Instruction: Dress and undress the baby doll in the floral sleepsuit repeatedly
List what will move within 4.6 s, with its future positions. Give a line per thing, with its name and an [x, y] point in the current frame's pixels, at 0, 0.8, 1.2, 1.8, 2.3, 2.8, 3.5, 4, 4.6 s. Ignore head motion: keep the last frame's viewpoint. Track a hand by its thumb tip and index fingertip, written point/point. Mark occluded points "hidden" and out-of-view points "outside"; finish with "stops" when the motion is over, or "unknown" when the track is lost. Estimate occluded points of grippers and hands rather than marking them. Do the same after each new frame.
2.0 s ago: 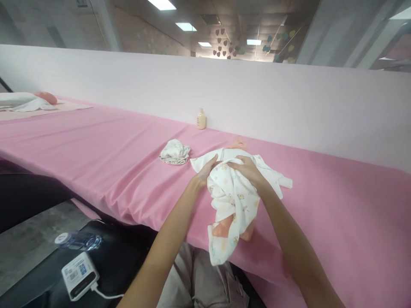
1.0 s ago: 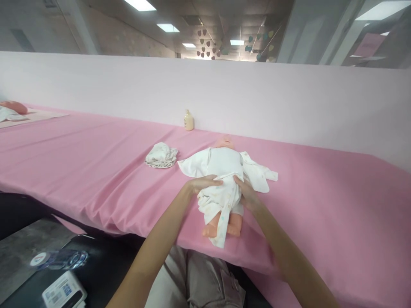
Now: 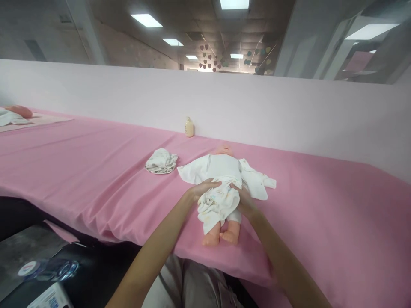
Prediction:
floral sleepsuit pants: [219, 204] [220, 206] [217, 205] [218, 206] [218, 208] [220, 202] [223, 212] [220, 209] [221, 202]
left hand: [223, 185]/[227, 186] [226, 196]/[229, 192] [223, 187]/[224, 185] [221, 189]/[221, 191] [221, 194]/[219, 198] [221, 188]/[210, 190] [223, 208]/[218, 208] [218, 201]/[221, 202] [217, 188]/[226, 184]
right hand: [229, 184]/[224, 181] [228, 188]/[225, 183] [226, 191]/[223, 183] [227, 193]/[223, 185] [229, 193]/[226, 192] [239, 184]/[236, 184] [236, 186]/[241, 179] [232, 191]/[232, 182] [235, 191]/[231, 183]

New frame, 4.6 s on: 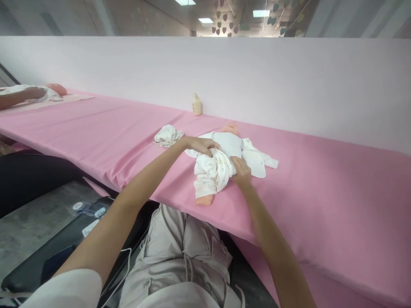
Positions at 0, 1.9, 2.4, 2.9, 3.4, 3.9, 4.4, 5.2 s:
floral sleepsuit pants: [214, 172] [220, 173] [224, 175] [221, 176] [215, 172] [222, 186] [219, 187] [218, 182]
left hand: [211, 159]/[220, 156] [212, 166]/[208, 167] [223, 173]/[226, 160] [228, 164]/[227, 152] [230, 181]/[233, 181] [230, 173]/[229, 170] [224, 168]/[217, 174] [215, 160]/[206, 164]

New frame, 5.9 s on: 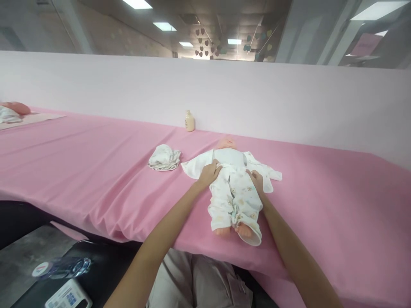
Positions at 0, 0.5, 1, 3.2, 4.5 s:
baby doll: [231, 172] [230, 174] [229, 176] [236, 181] [233, 181]
floral sleepsuit pants: [234, 197] [232, 199] [226, 201] [243, 209] [237, 204]
left hand: [221, 167]/[220, 167] [213, 173]/[209, 178] [211, 166]/[213, 170] [220, 168]/[220, 171] [216, 159]/[214, 159]
right hand: [246, 168]/[255, 178] [248, 169]/[250, 178] [247, 171]/[243, 171] unknown

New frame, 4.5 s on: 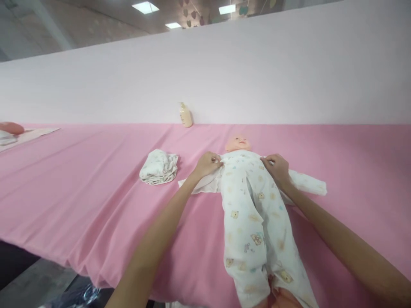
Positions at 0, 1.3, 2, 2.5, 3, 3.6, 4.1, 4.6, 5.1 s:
floral sleepsuit pants: [257, 222] [262, 248] stops
floral sleepsuit top: [245, 167] [253, 184] [246, 184] [250, 176] [250, 182] stops
left hand: [222, 163]/[220, 163] [263, 184]/[253, 171] [259, 184]/[256, 185] [247, 150]/[246, 153] [242, 156]/[245, 151] [240, 159]/[242, 155] [238, 160]/[241, 152] [238, 161]/[242, 160] [239, 161]/[238, 158]
right hand: [263, 158]/[265, 163] [247, 160]/[253, 162] [243, 151]/[241, 154] [257, 150]/[252, 149] [252, 155]/[247, 154] [246, 158]/[242, 158] [243, 159]/[242, 161] [245, 156]/[243, 159] [246, 157]/[243, 157]

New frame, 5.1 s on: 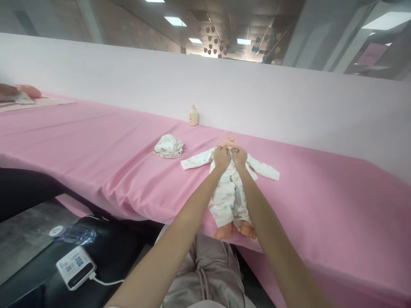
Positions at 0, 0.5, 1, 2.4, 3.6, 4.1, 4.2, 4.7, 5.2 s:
left hand: [227, 151]/[227, 149] [228, 157]/[228, 155] [232, 155]/[234, 154] [234, 156]/[234, 157] [231, 156]/[227, 150] [231, 158]/[229, 151] [231, 158]/[229, 151] [230, 159]/[229, 153] [230, 159]/[230, 155]
right hand: [233, 149]/[230, 149] [232, 155]/[233, 153] [237, 156]/[234, 157] [238, 156]/[236, 155] [235, 157]/[233, 159] [235, 157]/[232, 157] [235, 158]/[232, 157] stops

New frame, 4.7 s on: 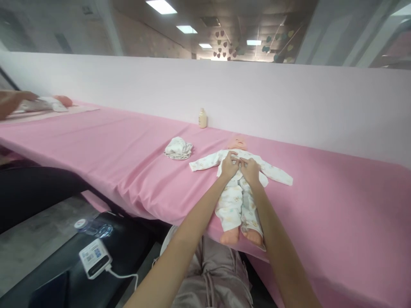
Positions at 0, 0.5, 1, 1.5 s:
left hand: [238, 161]/[237, 155] [238, 161]/[239, 157] [240, 160]/[238, 156] [242, 167]/[245, 164]
right hand: [242, 161]/[239, 159] [242, 162]/[241, 160] [242, 162]/[240, 159] [251, 168]/[248, 167]

